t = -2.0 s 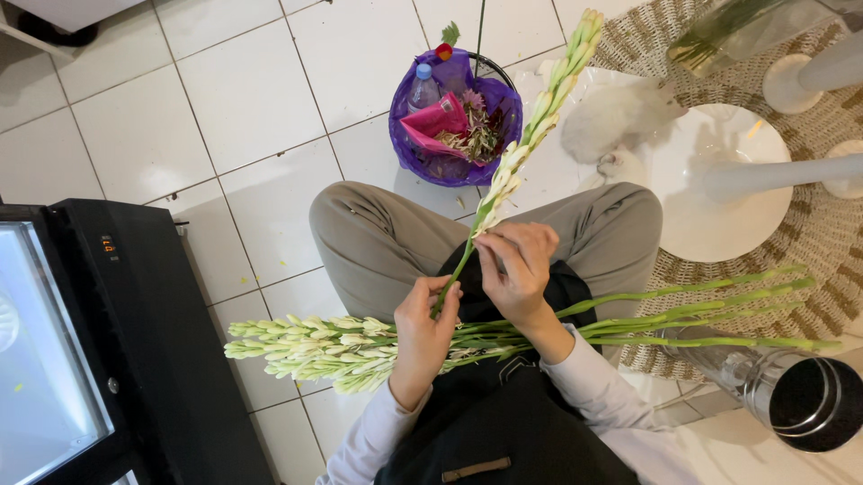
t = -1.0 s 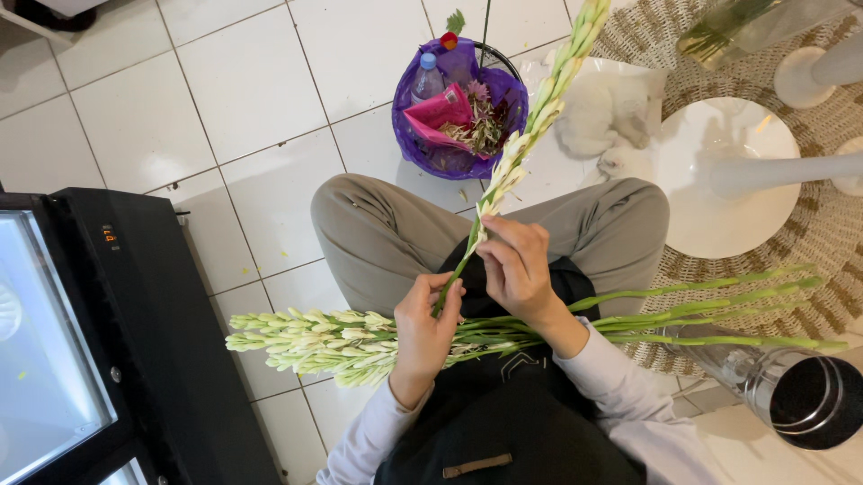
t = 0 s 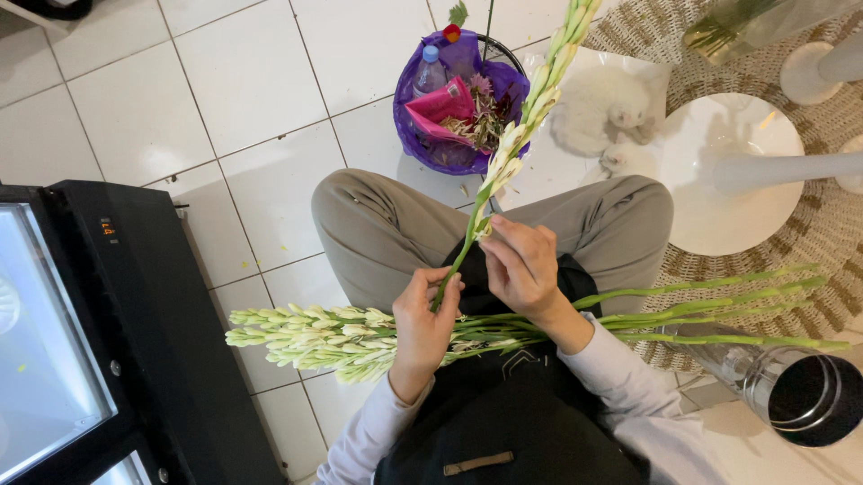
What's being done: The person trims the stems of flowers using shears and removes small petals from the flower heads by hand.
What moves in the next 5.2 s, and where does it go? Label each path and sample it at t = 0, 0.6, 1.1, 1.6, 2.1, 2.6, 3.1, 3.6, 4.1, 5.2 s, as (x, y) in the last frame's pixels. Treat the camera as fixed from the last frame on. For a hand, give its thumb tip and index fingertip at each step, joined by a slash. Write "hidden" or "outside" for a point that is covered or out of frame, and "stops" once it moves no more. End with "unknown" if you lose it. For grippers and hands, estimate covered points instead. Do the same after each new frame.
single tuberose stalk with cream buds: (507, 155) (479, 153) (486, 149) (493, 151) (484, 151) (489, 149) (487, 149) (482, 147) (464, 145) (491, 149)
left hand: (452, 278)/(451, 269) (440, 272)/(439, 266) (442, 272)/(440, 266) (444, 274)/(443, 268) (444, 276)/(442, 270) (447, 278)/(446, 270) (446, 277)/(444, 270) (446, 275)/(443, 269) (428, 266)/(439, 263) (444, 278)/(445, 269)
right hand: (486, 241)/(483, 243) (526, 147)/(526, 145) (488, 185)/(496, 151) (499, 187)/(485, 185) (481, 189)/(473, 187) (481, 189)/(475, 189) (486, 185)/(495, 164) (477, 203)/(488, 160) (533, 129)/(553, 99) (480, 181)/(480, 160)

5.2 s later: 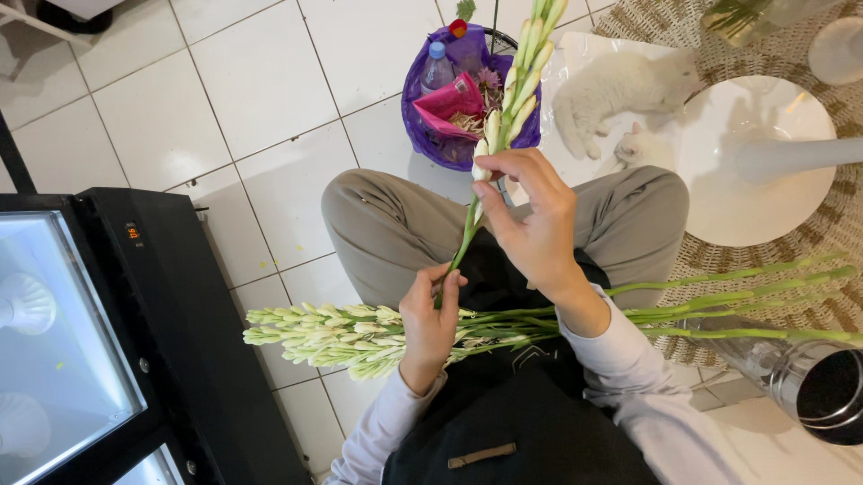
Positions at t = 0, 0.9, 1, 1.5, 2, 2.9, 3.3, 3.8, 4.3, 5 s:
single tuberose stalk with cream buds: (491, 145) (499, 146) (499, 145) (500, 146) (502, 147) (494, 147) (494, 149) (484, 141) (493, 148) (512, 154)
right hand: (479, 179)/(477, 158) (497, 177)/(487, 160) (496, 175)/(488, 160) (502, 181)/(514, 167) (514, 176)/(516, 161) (501, 209)/(492, 174) (501, 229)/(487, 180) (519, 99)/(519, 80) (521, 149)/(511, 132) (534, 161)/(526, 167)

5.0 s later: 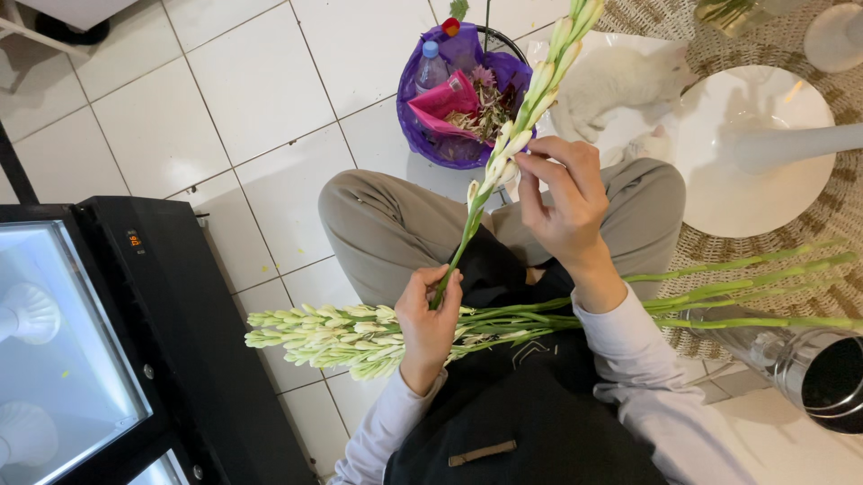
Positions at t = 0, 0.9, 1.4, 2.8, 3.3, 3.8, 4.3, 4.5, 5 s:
single tuberose stalk with cream buds: (506, 150) (492, 147) (497, 148) (477, 142) (481, 141) (488, 143) (482, 142) (476, 143) (461, 141)
left hand: (451, 276)/(448, 270) (448, 272)/(441, 267) (437, 271)/(441, 268) (430, 271)/(428, 267) (434, 269)/(431, 266) (437, 271)/(436, 268) (435, 271)/(436, 268) (433, 269)/(432, 267) (425, 265)/(422, 263)
right hand: (526, 156)/(518, 162) (568, 123)/(562, 126) (513, 152)/(515, 140) (532, 98)/(529, 94) (492, 140)/(497, 118) (487, 135)/(496, 136) (484, 156)/(491, 161) (477, 171)/(489, 176) (517, 105)/(518, 111)

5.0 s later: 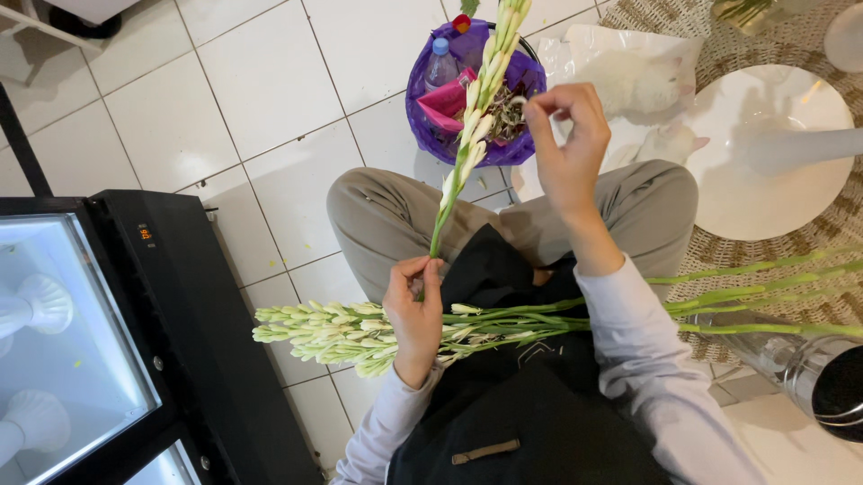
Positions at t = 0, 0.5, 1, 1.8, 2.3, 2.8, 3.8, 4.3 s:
single tuberose stalk with cream buds: (469, 141) (481, 139) (486, 141) (474, 138) (485, 140) (487, 141) (487, 142) (497, 141)
left hand: (430, 265)/(428, 263) (434, 264)/(433, 262) (437, 266)/(436, 264) (434, 264)/(432, 262) (438, 265)/(440, 263) (441, 266)/(443, 263) stops
right hand: (526, 106)/(528, 112) (485, 166)/(489, 150) (490, 167)/(489, 164) (470, 203)/(471, 208) (495, 167)/(491, 156) (486, 166)/(481, 159) (498, 169)/(496, 171) (486, 165)/(479, 167)

